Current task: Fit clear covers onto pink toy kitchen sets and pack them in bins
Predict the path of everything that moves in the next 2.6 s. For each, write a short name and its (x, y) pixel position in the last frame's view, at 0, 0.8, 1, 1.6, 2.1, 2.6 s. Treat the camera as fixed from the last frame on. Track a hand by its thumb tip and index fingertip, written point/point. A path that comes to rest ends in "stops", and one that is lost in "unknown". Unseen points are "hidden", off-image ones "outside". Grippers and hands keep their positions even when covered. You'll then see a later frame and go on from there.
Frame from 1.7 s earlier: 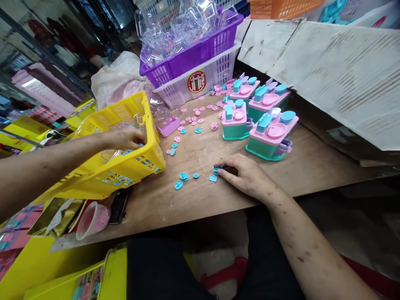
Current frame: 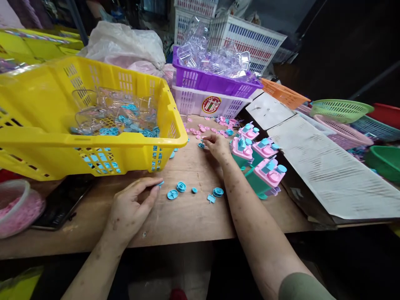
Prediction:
small blue plastic piece: (161, 183) (165, 183) (168, 185) (175, 192) (176, 193) (177, 196)
blue round toy piece: (202, 145) (201, 143) (201, 146) (200, 144) (200, 145) (217, 141)
left hand: (158, 187)/(162, 180) (162, 190)/(165, 183) (166, 193)/(174, 188) (173, 194)/(179, 190) (172, 196)/(177, 193) (175, 201)/(177, 198)
right hand: (203, 141)/(202, 141) (203, 145)/(201, 145) (203, 146)/(201, 144) (203, 146)/(201, 139) (202, 146)/(200, 141) (216, 143)/(211, 135)

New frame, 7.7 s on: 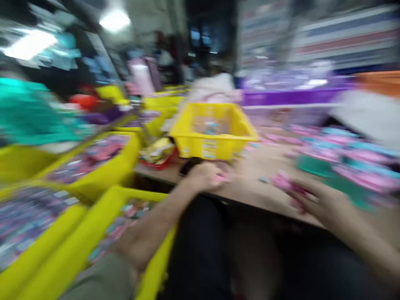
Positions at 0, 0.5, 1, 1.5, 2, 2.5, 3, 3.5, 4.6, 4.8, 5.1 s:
pink oval toy shell: hidden hidden hidden (264, 191) (272, 199) (266, 200) (267, 200) (268, 201) (267, 201) (262, 198) (252, 186)

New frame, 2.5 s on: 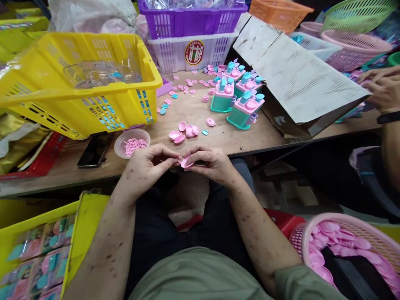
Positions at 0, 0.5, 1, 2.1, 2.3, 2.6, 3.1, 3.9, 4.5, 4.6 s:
pink oval toy shell: (186, 163) (187, 163) (188, 163) (188, 163) (183, 161) (178, 148) stops
pink oval toy shell: hidden hidden hidden hidden hidden hidden (177, 136) (184, 156) (183, 159) (183, 159)
left hand: (179, 160)/(181, 158) (181, 161)/(181, 160) (178, 160)/(180, 158) (182, 163)/(182, 162) (181, 160)/(182, 160) (148, 142)/(151, 138) (139, 149)/(141, 150) (169, 147)/(175, 143) (174, 154)/(182, 151) (174, 155)/(181, 151)
right hand: (184, 171)/(183, 168) (185, 171)/(184, 169) (186, 171)/(185, 169) (186, 171)/(186, 167) (182, 169)/(182, 166) (175, 157)/(175, 152) (182, 140)/(176, 139) (180, 166)/(185, 162) (182, 170)/(185, 166) (181, 170)/(185, 166)

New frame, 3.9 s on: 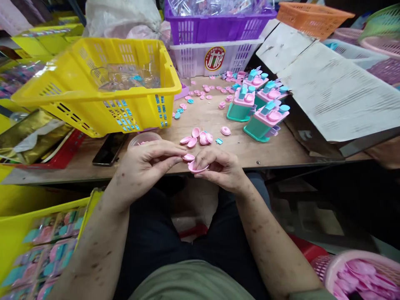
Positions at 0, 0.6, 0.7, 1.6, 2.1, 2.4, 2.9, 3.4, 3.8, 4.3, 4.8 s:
pink oval toy shell: (197, 167) (196, 171) (195, 171) (207, 156) (207, 158) (207, 158) hidden hidden hidden hidden hidden
pink oval toy shell: hidden hidden hidden (208, 136) (213, 138) (223, 133) (199, 154) (194, 165) (191, 167) (193, 168) (195, 168)
left hand: (183, 158)/(189, 154) (187, 165)/(195, 162) (187, 165)/(195, 163) (151, 143)/(150, 143) (144, 154)/(144, 155) (143, 142)/(141, 145) (169, 144)/(166, 139) (188, 163)/(184, 151) (187, 163)/(182, 156) (190, 165)/(183, 159) (190, 168)/(183, 162)
right hand: (192, 178)/(198, 175) (193, 183)/(198, 179) (193, 183)/(198, 180) (200, 159)/(202, 156) (214, 133)/(213, 127) (222, 129)/(222, 134) (197, 164)/(199, 163) (189, 178)/(194, 176) (188, 178)/(192, 178) (190, 179)/(192, 178) (192, 180)/(193, 179)

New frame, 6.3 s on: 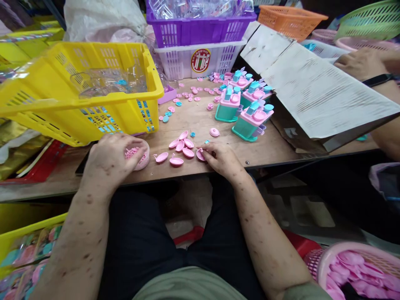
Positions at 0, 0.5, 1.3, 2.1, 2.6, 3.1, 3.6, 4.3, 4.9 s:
pink oval toy shell: (188, 152) (188, 152) (184, 164) (180, 171) (180, 180) (181, 181) (186, 177) (190, 160) (190, 160)
pink oval toy shell: hidden hidden (186, 144) (186, 144) (186, 144) (186, 144) (186, 144) (187, 142) (203, 142)
left hand: (144, 150)/(143, 146) (129, 162)/(133, 162) (131, 156)/(132, 159) (158, 162)/(164, 159) (169, 171)/(177, 166) (175, 172)/(176, 170) (182, 175)/(178, 174) unknown
right hand: (203, 150)/(195, 147) (187, 151)/(186, 152) (183, 169)/(184, 169) (176, 181)/(178, 176) (178, 190)/(178, 185) (179, 192)/(180, 186) (181, 188)/(182, 183) (187, 150)/(185, 149) (200, 147)/(201, 145)

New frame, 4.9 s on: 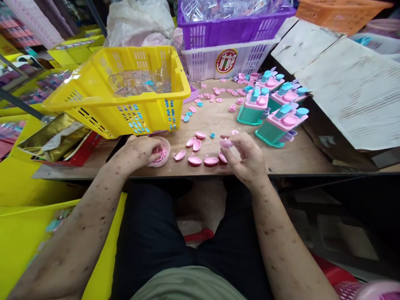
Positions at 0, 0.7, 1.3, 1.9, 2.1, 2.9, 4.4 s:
pink oval toy shell: (226, 143) (199, 168) (200, 168) (199, 173) (201, 172) (209, 166) hidden
left hand: (160, 154)/(161, 153) (158, 152)/(157, 151) (162, 152)/(162, 147) (195, 172)/(195, 166) (202, 175)/(198, 171) (208, 165)/(205, 158) (181, 158)/(186, 157)
right hand: (222, 148)/(222, 147) (198, 174)/(195, 171) (198, 173)/(195, 170) (198, 181)/(195, 179) (200, 180)/(198, 178) (208, 170)/(205, 168) (195, 181)/(198, 176)

